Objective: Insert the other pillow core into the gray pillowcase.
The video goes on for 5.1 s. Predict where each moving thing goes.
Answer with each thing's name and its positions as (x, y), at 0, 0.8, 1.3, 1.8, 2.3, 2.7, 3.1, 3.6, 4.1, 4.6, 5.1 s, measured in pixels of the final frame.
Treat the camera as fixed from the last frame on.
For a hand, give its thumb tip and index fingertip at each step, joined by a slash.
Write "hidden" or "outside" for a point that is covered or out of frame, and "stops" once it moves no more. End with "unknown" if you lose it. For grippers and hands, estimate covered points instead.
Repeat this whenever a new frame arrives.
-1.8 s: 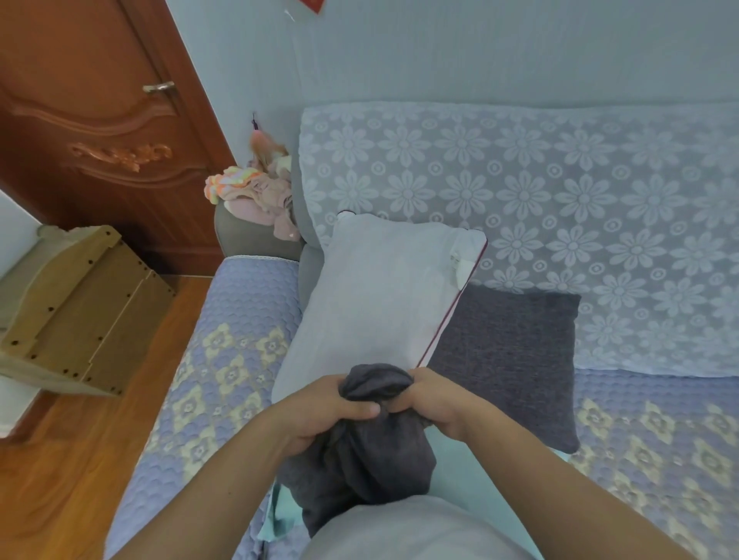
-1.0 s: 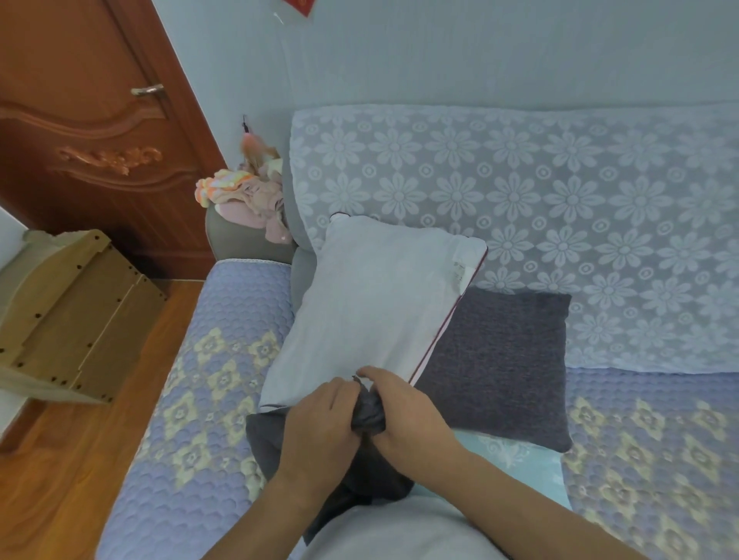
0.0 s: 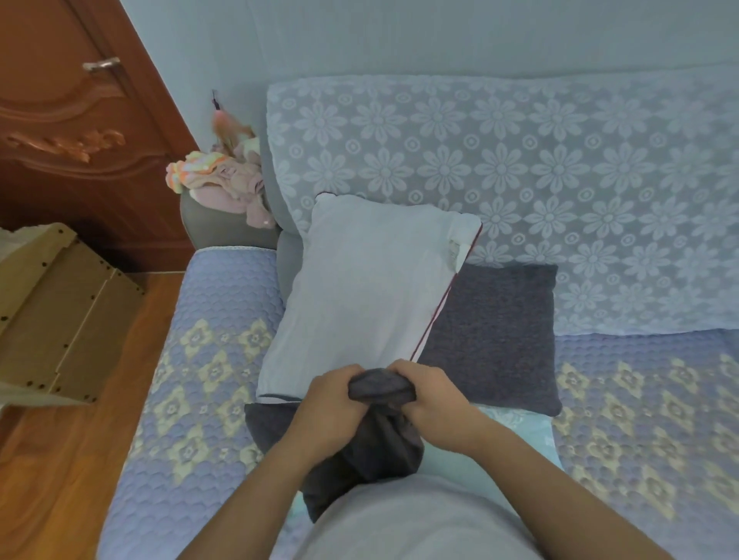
gray pillowcase: (364, 445) (365, 439) (365, 430) (356, 428) (359, 416) (374, 428) (354, 438) (347, 407) (341, 403) (340, 396) (332, 400)
white pillow core with red piping: (367, 289) (367, 289) (367, 289) (368, 303) (382, 276) (372, 315) (343, 321) (337, 294) (333, 292) (332, 287) (330, 285)
left hand: (365, 394)/(372, 396) (378, 405)/(380, 384) (490, 283)/(503, 219) (396, 379)/(392, 377) (410, 314)/(429, 297) (452, 348)/(445, 341) (393, 387)/(388, 393) (382, 348)/(385, 353) (380, 334)/(387, 327) (380, 321)/(388, 314) (378, 320)/(391, 314)
right hand: (399, 399)/(386, 392) (394, 404)/(374, 390) (406, 417)/(402, 362) (431, 382)/(421, 353) (439, 379)/(424, 360) (461, 413)/(448, 386) (423, 384)/(408, 357) (404, 372)/(400, 365) (394, 401)/(403, 410) (389, 374)/(389, 369) (373, 366)/(365, 367)

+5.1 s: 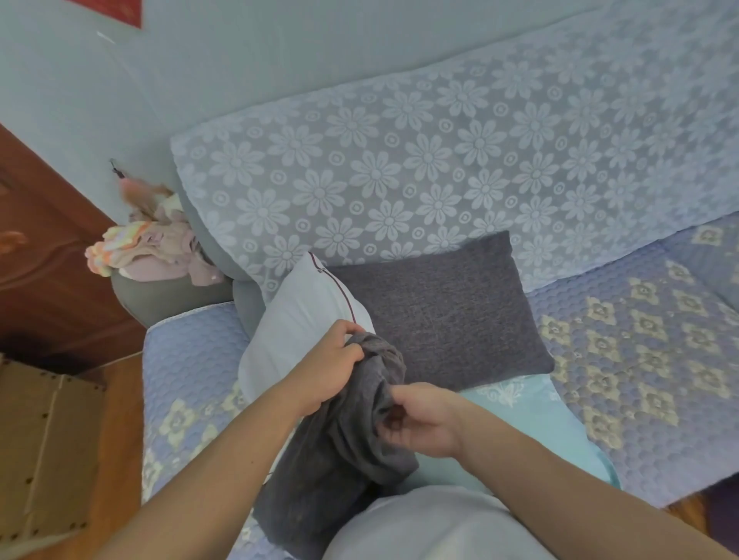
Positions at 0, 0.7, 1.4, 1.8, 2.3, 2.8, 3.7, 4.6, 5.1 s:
gray pillowcase: (341, 445) (329, 432) (327, 440) (352, 476) (315, 442) (364, 548) (444, 424) (396, 412) (371, 450)
white pillow core with red piping: (300, 329) (290, 302) (283, 312) (306, 332) (285, 354) (333, 340) hidden (502, 422) (469, 412)
left hand: (361, 345)/(371, 335) (311, 330)/(321, 317) (305, 325)/(306, 335) (339, 373)/(318, 345) (368, 445)/(296, 435) (329, 489)/(322, 448) (344, 382)/(352, 379) (291, 373)/(244, 344) (379, 360)/(347, 386)
right hand: (371, 394)/(362, 396) (379, 405)/(359, 403) (354, 343)/(348, 360) (381, 407)/(383, 408) (358, 398)/(338, 394) (358, 383)/(342, 397) (485, 241)/(486, 250) (449, 332)/(433, 339) (403, 326)/(388, 335)

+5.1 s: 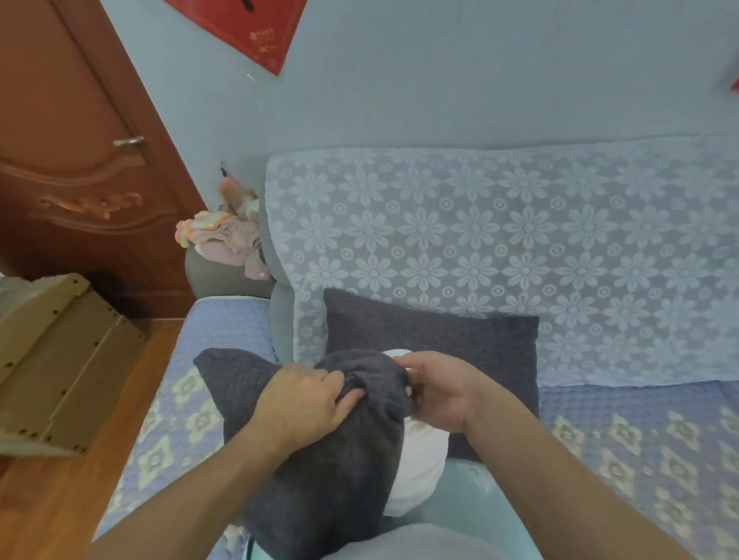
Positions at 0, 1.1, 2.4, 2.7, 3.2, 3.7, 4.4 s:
gray pillowcase: (323, 462) (197, 419) (170, 361) (263, 336) outside outside outside
white pillow core with red piping: (418, 462) (323, 448) (288, 327) (334, 260) (394, 492) outside (411, 549)
left hand: (358, 386)/(324, 399) (260, 372)/(263, 391) (129, 140)/(102, 180) (182, 102)/(155, 148) (243, 482)/(234, 515) (341, 525)/(343, 514) (287, 488)/(296, 468)
right hand: (389, 364)/(376, 369) (327, 387)/(339, 383) (308, 335)/(313, 274) (355, 329)/(361, 286) outside/(460, 485) outside (513, 470)/(500, 458)

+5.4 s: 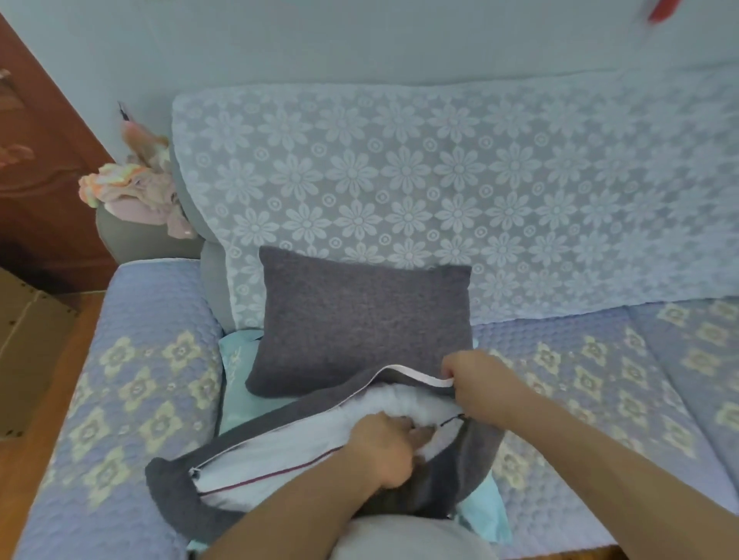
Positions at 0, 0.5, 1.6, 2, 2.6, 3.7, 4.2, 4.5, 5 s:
gray pillowcase: (329, 462) (339, 453) (340, 435) (346, 440) (342, 423) (341, 489) (336, 498) (324, 418) (343, 425)
white pillow core with red piping: (318, 448) (336, 431) (331, 378) (340, 384) (339, 358) (332, 433) (335, 452) (344, 429) (343, 360)
left hand: (416, 453)/(426, 428) (385, 452)/(423, 433) (267, 420)/(245, 431) (289, 429)/(268, 437) (220, 361)/(204, 383) (212, 455)/(189, 478) (179, 463)/(188, 465) (207, 436)/(223, 416) (212, 325)/(218, 337)
right hand: (465, 380)/(453, 383) (481, 390)/(473, 388) (326, 428)/(317, 406) (382, 416)/(377, 397) (435, 355)/(462, 368) (421, 366)/(415, 368) (494, 413)/(485, 411) (465, 369)/(464, 378) (483, 322)/(481, 326)

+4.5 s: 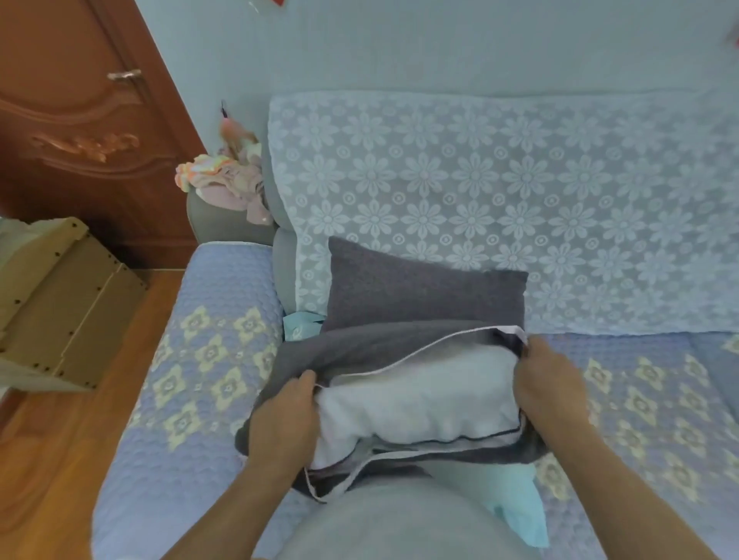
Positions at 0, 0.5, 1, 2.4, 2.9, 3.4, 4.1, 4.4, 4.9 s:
gray pillowcase: (398, 387) (411, 397) (420, 412) (360, 384) (359, 389) (366, 401) (373, 406) (372, 402) (379, 400)
white pillow core with red piping: (416, 398) (415, 339) (416, 373) (378, 345) (420, 344) (431, 358) (441, 368) (449, 361) (456, 363)
left hand: (297, 388)/(308, 375) (306, 294)/(309, 305) (300, 317)/(284, 336) (254, 340)/(254, 342) (265, 345)/(259, 347) (321, 368)/(328, 343) (349, 370)/(349, 363) (360, 355)/(360, 356) (359, 362)/(361, 355)
right hand: (533, 359)/(531, 367) (548, 320)/(546, 325) (323, 401)/(315, 371) (272, 328)/(281, 321) (361, 331)/(368, 330) (366, 342)/(370, 356) (355, 353)/(351, 363) (374, 368)/(369, 344) (373, 356)/(371, 350)

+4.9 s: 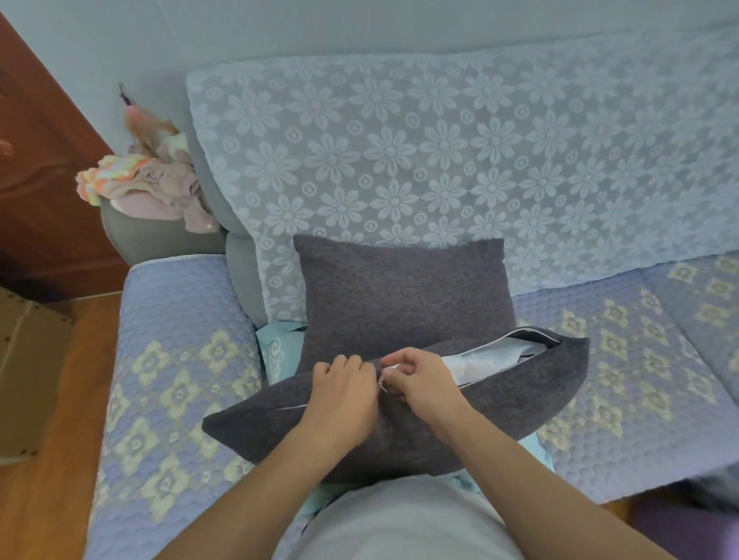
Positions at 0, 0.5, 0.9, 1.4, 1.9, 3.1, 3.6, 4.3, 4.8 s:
gray pillowcase: (404, 421) (394, 421) (383, 424) (400, 415) (401, 425) (425, 411) (425, 369) (582, 369) (664, 374)
white pillow core with red piping: (479, 364) (467, 365) (468, 366) (463, 369) (494, 372) hidden hidden hidden hidden
left hand: (371, 382)/(371, 373) (354, 375)/(351, 384) (363, 376)/(361, 390) (361, 397)/(357, 401) (376, 409)/(370, 415) (356, 379)/(354, 392) (403, 396)/(396, 354) (536, 373)/(538, 341) (621, 372)/(592, 357)
right hand: (387, 374)/(382, 367) (389, 377)/(389, 385) (370, 393)/(384, 383) (372, 382)/(375, 383) (414, 380)/(416, 384) (590, 332)/(587, 339) (511, 324)/(537, 305) (702, 316)/(681, 337) (732, 334)/(736, 343)

